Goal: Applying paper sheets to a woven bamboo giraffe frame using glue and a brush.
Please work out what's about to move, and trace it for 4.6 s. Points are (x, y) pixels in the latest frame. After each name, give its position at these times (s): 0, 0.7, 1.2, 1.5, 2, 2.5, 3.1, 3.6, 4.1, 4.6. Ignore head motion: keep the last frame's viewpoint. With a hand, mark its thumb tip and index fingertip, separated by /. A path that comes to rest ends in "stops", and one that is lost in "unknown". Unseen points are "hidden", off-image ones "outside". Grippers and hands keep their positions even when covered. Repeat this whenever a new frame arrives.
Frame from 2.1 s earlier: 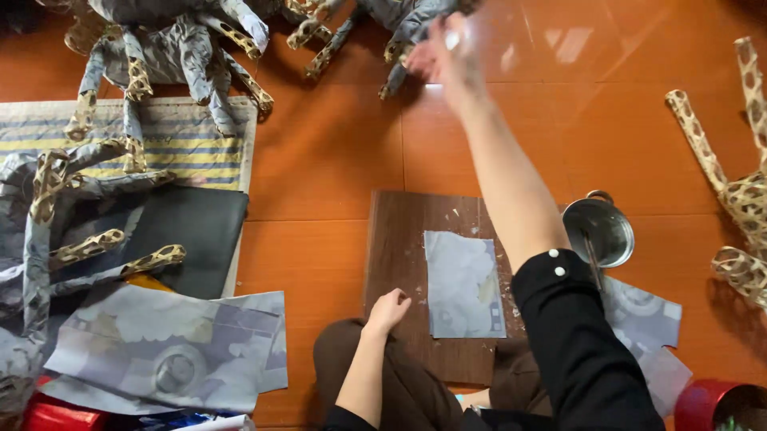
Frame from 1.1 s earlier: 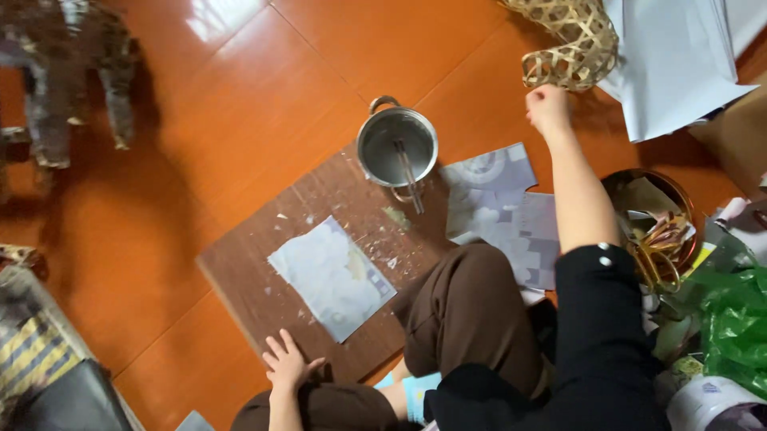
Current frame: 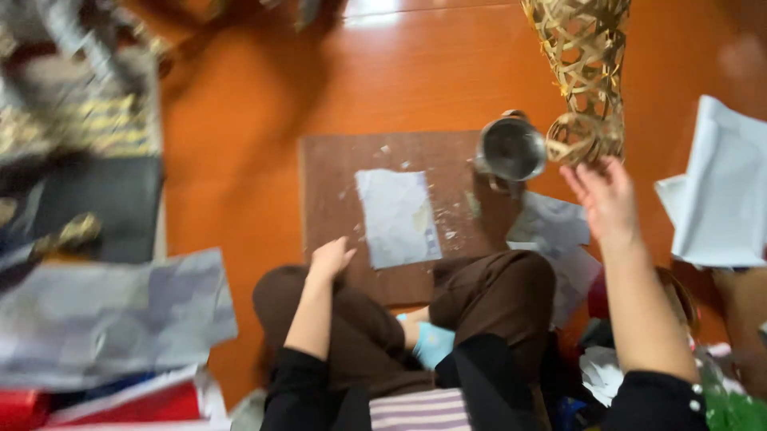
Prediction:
bare woven bamboo giraffe frame: (581, 54) (177, 147) (162, 164) stops
grey patterned paper sheet with round notch: (569, 275) (569, 275) (569, 275) (569, 275) (548, 272) (416, 242) (369, 262) (370, 267) (362, 259) (344, 281)
larger creased grey patterned paper sheet: hidden hidden hidden hidden hidden hidden (375, 277) (379, 285) (570, 325) (427, 257)
left hand: (354, 251)/(345, 240) (366, 281)/(363, 277) (344, 286)/(340, 280) (341, 286)/(336, 278) (341, 287)/(336, 278) (372, 269)/(375, 260) (360, 268)/(364, 268) (354, 266)/(358, 267) (343, 260)/(342, 255) (317, 271)/(318, 265)
right hand: (583, 169)/(587, 156) (317, 242)/(319, 225) (464, 226)/(469, 227) (476, 234)/(496, 229) (493, 237)/(492, 234) (386, 260)/(388, 258) (369, 272)/(368, 273) (381, 264)/(378, 264) (608, 266)/(618, 256) (379, 208)/(379, 199)

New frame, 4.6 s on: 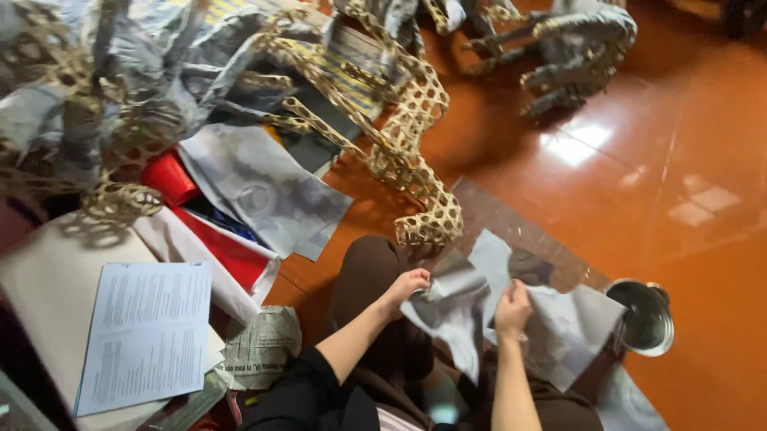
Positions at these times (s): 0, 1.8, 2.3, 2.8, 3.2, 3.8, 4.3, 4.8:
grey patterned paper sheet with round notch: (453, 305) (522, 302) (528, 294) (535, 324) (537, 328) (524, 321) (510, 310) (517, 303)
larger creased grey patterned paper sheet: (566, 329) (649, 388) outside stops
thin stick glue brush: (647, 338) (647, 338) (647, 338) (647, 338) (647, 338) (647, 338) (647, 338) (674, 337)
left hand: (430, 285)/(434, 282) (447, 286)/(454, 289) (464, 291)/(469, 295) (468, 306)/(469, 307) (470, 322)/(473, 318) (475, 296)/(474, 310) (467, 307)/(473, 301) (468, 313)/(473, 303)
right hand: (510, 287)/(515, 282) (590, 391)/(588, 383) outside (546, 375)/(554, 364) (494, 331)/(502, 316) (491, 331)/(490, 322) (563, 333)/(571, 333) (642, 365)/(645, 363)

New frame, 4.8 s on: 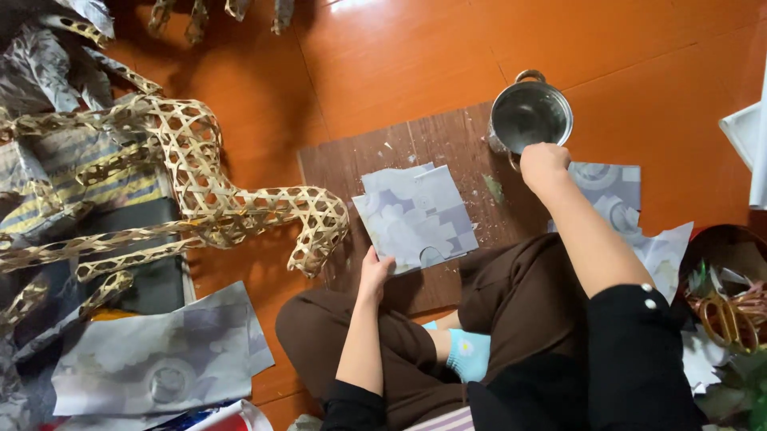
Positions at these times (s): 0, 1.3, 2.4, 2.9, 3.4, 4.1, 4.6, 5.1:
grey patterned paper sheet with round notch: (416, 219) (405, 215) (399, 210) (400, 211) (398, 212) (392, 215) (399, 211) (405, 206)
thin stick glue brush: (533, 138) (506, 178) (502, 171) (519, 155) (495, 174) (492, 177) (501, 174) hidden
left hand: (393, 258)/(390, 245) (380, 242)/(376, 236) (374, 236)/(371, 233) (379, 240)/(373, 234) (379, 242)/(373, 235) (375, 245)/(371, 238) (379, 240)/(380, 228) (388, 239)/(386, 233)
right hand: (535, 165)/(536, 159) (521, 181)/(515, 181) (523, 178)/(517, 175) (529, 156)/(530, 153) (513, 181)/(509, 179) (507, 178)/(504, 185) (518, 186)/(514, 183) (508, 241)/(496, 224)

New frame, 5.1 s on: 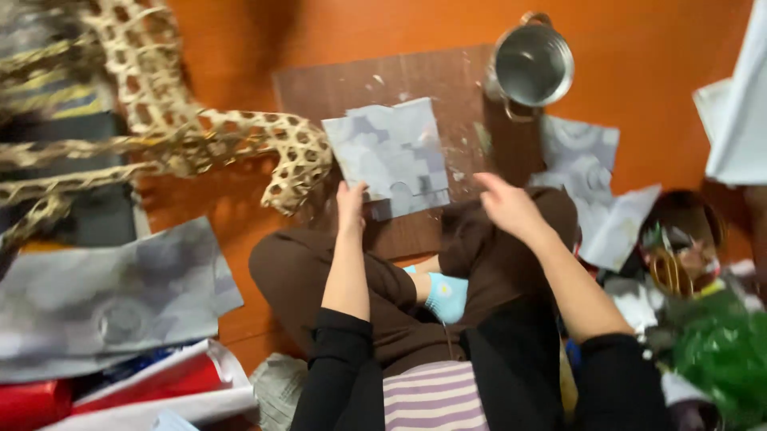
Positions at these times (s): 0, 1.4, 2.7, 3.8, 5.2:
thin stick glue brush: hidden (452, 189) (441, 129) (522, 89) (518, 102)
right hand: (490, 191)/(480, 173) (473, 245)/(470, 216) (459, 172)/(461, 156) (522, 107)/(529, 92) (524, 131)/(516, 127)

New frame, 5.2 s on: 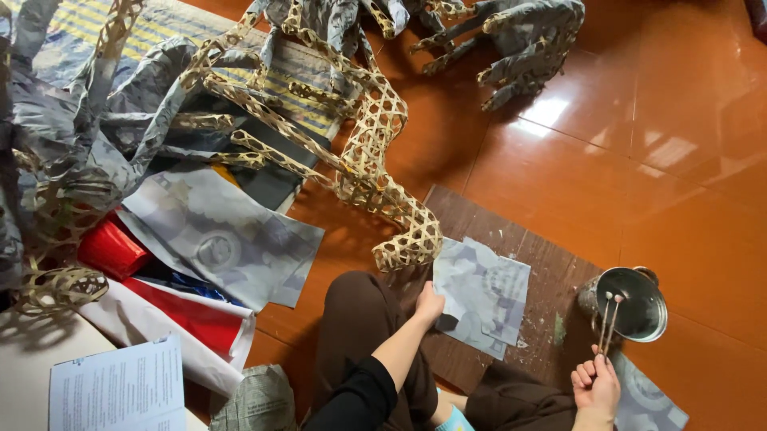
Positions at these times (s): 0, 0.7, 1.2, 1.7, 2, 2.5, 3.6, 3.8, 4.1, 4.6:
thin stick glue brush: (609, 324) (619, 324) (495, 311) (491, 276) (497, 289) (506, 311) (507, 294) (500, 271) (532, 315) (566, 346)
left hand: (440, 296)/(437, 283) (446, 293)/(446, 286) (447, 303)/(448, 302) (441, 299)/(447, 299) (436, 295)/(440, 299) stops
right hand: (602, 352)/(597, 344) (609, 358)/(602, 349) (510, 368)/(509, 337) (490, 336)/(496, 303) (462, 398)/(483, 358) (499, 371)/(504, 337) (502, 341)/(503, 317) (501, 319)/(503, 297) (521, 357)/(517, 345) (566, 392)/(565, 390)

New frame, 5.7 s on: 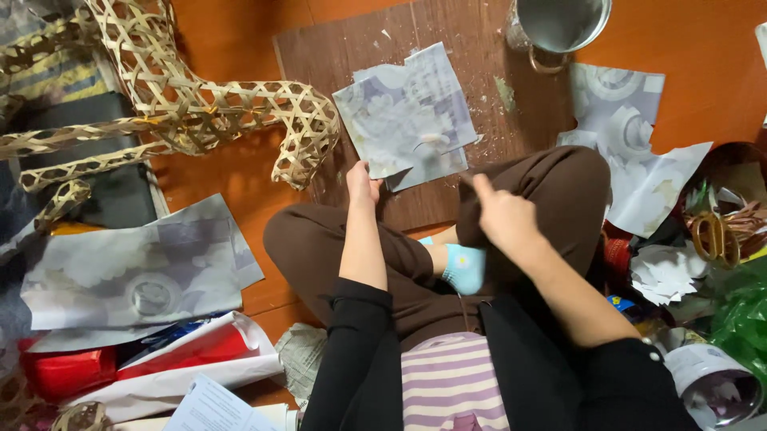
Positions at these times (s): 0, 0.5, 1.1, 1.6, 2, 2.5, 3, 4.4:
bare woven bamboo giraffe frame: (162, 84) (162, 84) (162, 84) (162, 84) (162, 84) (162, 84) (158, 74) (328, 177)
grey patterned paper sheet with round notch: (404, 111) (396, 106) (391, 117) (397, 133) (405, 166) (449, 135) (468, 108) (406, 133)
thin stick glue brush: (449, 162) (373, 127) (544, 51) (529, 85) stops
left hand: (366, 158)/(372, 158) (369, 163)/(374, 158) (366, 167)/(366, 162) (367, 147)/(363, 127) (387, 222)/(400, 193) (221, 171)/(222, 166) (149, 137)/(162, 131) (385, 191)/(381, 175)
right hand: (488, 206)/(478, 184) (418, 166)/(402, 137) (552, 75)/(535, 76) (474, 127)/(465, 125) (429, 162)/(424, 137) (484, 133)/(480, 114) (491, 112)/(493, 88) (391, 193)/(382, 168)

